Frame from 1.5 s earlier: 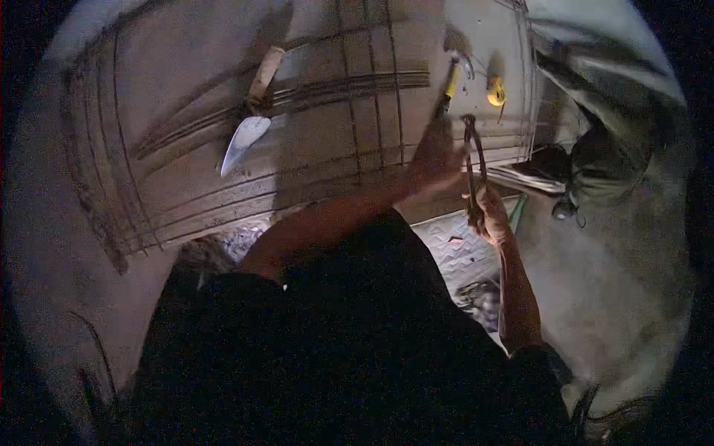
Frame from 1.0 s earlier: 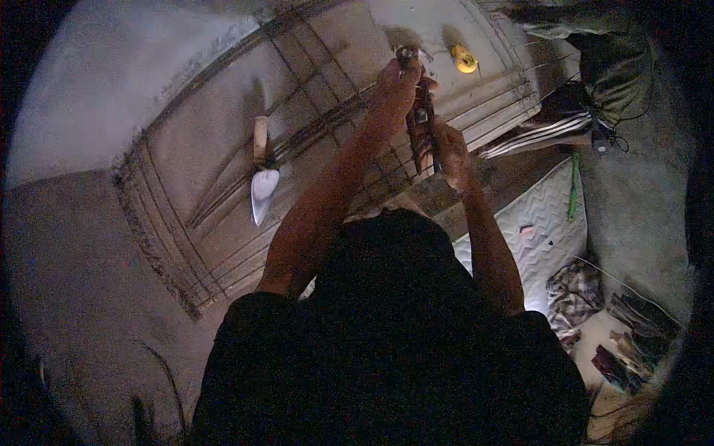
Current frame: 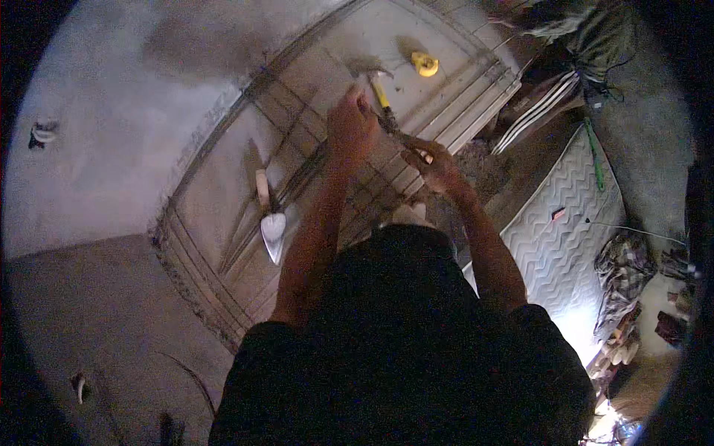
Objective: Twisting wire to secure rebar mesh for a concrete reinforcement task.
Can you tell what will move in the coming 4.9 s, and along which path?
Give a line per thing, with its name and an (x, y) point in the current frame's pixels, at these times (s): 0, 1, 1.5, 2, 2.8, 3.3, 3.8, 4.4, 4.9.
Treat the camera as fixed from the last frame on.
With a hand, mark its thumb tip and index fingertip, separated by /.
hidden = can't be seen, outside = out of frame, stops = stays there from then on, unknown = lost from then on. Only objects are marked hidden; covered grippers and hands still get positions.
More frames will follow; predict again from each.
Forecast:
long metal pincers: (397, 134) (417, 112) (439, 115) stops
thin tie wire: (366, 107) (354, 137) (370, 134) (366, 147) (389, 164) (392, 178) (394, 181) (387, 183) (390, 168)
left hand: (366, 99)/(363, 101) (361, 133)/(361, 136) (367, 127)/(363, 123) (354, 131)/(353, 140) (370, 152)/(363, 153) (378, 164)/(373, 163) (378, 174)/(382, 180) (379, 180)/(380, 186) (359, 171)/(354, 169)
right hand: (406, 154)/(404, 140) (413, 129)/(428, 113) (391, 152)/(387, 139) (394, 167)/(385, 149) (412, 180)/(405, 167) (421, 185)/(413, 180) (415, 186)/(410, 178) (404, 188)/(400, 182) (434, 171)/(431, 166)

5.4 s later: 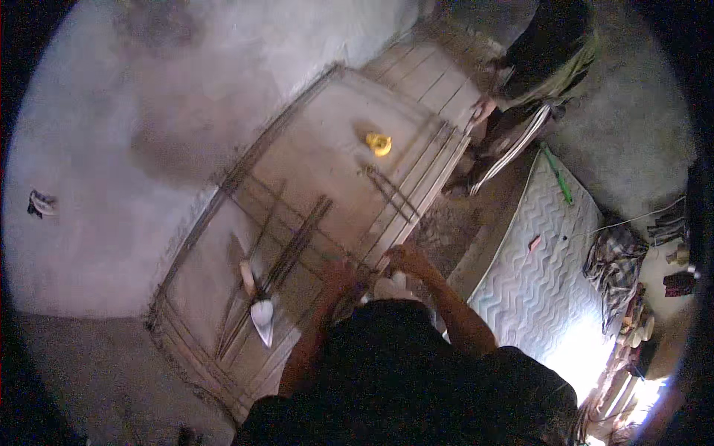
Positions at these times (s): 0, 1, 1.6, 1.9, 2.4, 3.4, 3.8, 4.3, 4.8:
thin tie wire: (370, 265) (386, 255) (386, 253) (381, 262) (379, 256) (385, 254) (390, 259) (389, 254) (386, 260)
left hand: (361, 259)/(355, 255) (372, 262)/(365, 261) (373, 263)/(368, 259) (375, 272)/(367, 262) (378, 262)/(372, 254) (382, 253)/(376, 249) (386, 247)/(383, 238) (388, 248)/(387, 244) (395, 263)/(378, 240)
right hand: (398, 262)/(397, 254) (397, 253)/(397, 249) (389, 256)/(392, 250) (390, 266)/(395, 260) (387, 256)/(392, 250) (378, 259)/(392, 257) (377, 262)/(395, 257) (383, 260)/(392, 252) (394, 266)/(390, 257)

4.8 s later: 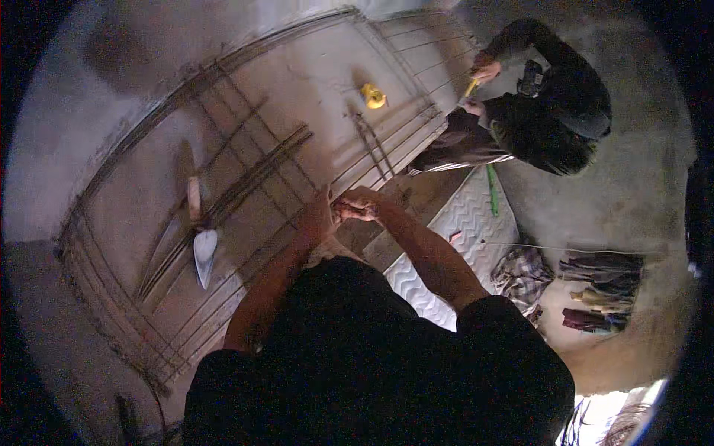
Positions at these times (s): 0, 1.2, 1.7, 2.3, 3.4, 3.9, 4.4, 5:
long metal pincers: (373, 144) (373, 144) (373, 144) (373, 144) (386, 133) (380, 193) (366, 197) (372, 198)
thin tie wire: (335, 207) (337, 187) (342, 203) (337, 198) (356, 218) (361, 210) stops
left hand: (346, 212)/(331, 184) (337, 167)/(336, 166) (336, 193)/(329, 188) (335, 189)/(324, 194) (371, 222)/(371, 227) (378, 213)/(381, 219) stops
right hand: (343, 214)/(337, 205) (337, 204)/(341, 201) (343, 205)/(343, 208) (342, 206)/(343, 199) (388, 153)/(388, 144) (408, 187)/(391, 178) (397, 194)/(371, 183) (399, 196)/(385, 186)

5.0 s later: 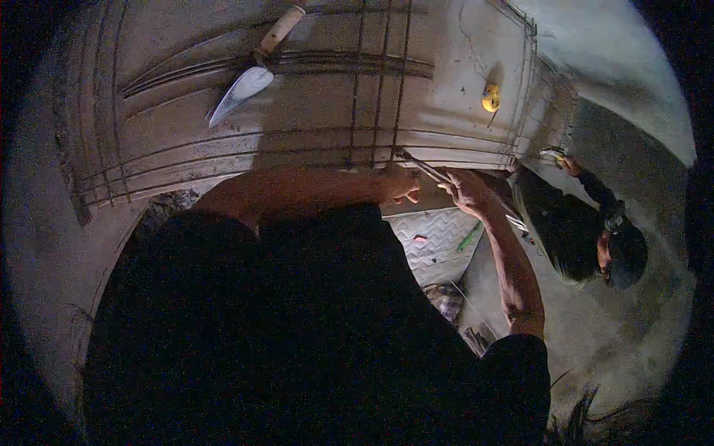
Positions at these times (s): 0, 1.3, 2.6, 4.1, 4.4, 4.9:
left hand: (422, 182)/(417, 190) (436, 154)/(439, 175) (434, 160)/(442, 180) (433, 153)/(442, 177) (433, 156)/(441, 174) (434, 150)/(442, 165)
right hand: (443, 187)/(439, 168) (447, 204)/(448, 210) (428, 205)/(437, 217) (443, 190)/(447, 185) (443, 204)/(445, 213) (451, 187)/(461, 182)

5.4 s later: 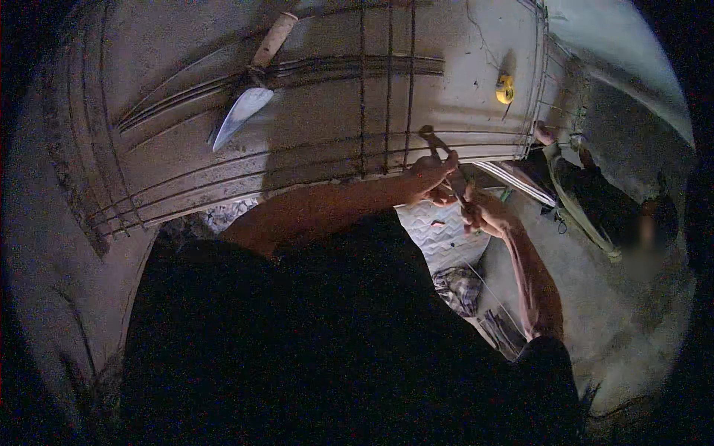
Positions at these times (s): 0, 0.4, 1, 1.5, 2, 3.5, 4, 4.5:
long metal pincers: (451, 169) (465, 173) (471, 134) (471, 118) (482, 134) stops
thin tie wire: hidden (431, 132) (403, 72) (416, 109) (471, 157) (390, 126) (379, 116) (377, 119)
left hand: (453, 151)/(454, 179) (436, 146)/(427, 142) (397, 81)/(387, 68) (414, 121)/(405, 112) (473, 157)/(463, 155) (376, 107)/(371, 92) (359, 105)/(364, 95) (369, 109)/(367, 102)
right hand: (470, 188)/(457, 202) (469, 209)/(456, 182) (460, 154)/(457, 151) (454, 133)/(476, 127) (471, 170)/(473, 155) (409, 147)/(409, 139) (388, 136)/(388, 129) (385, 133)/(388, 124)

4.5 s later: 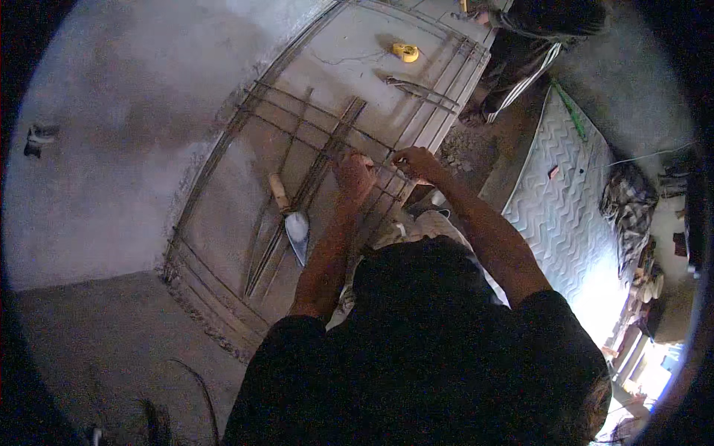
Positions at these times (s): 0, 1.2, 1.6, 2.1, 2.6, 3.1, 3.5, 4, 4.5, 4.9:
thin tie wire: (384, 166) (382, 163) (387, 162) (381, 163) (377, 167) (375, 159) (386, 161) (389, 151) (393, 159) (383, 152)
left hand: (373, 167)/(368, 165) (379, 167)/(371, 163) (376, 164)/(373, 165) (377, 163)/(371, 163) (379, 169)/(375, 161) (386, 167)/(380, 165) (375, 165)/(372, 166) (388, 134)/(382, 133) (385, 158)/(378, 148) (368, 143)/(383, 152)
right hand: (398, 167)/(395, 161) (390, 175)/(393, 169) (396, 163)/(400, 157) (385, 172)/(392, 169) (377, 181)/(379, 179) (376, 155)/(375, 146) (399, 159)/(400, 156) (392, 168)/(398, 166) (393, 169)/(401, 170) (387, 158)/(382, 152)

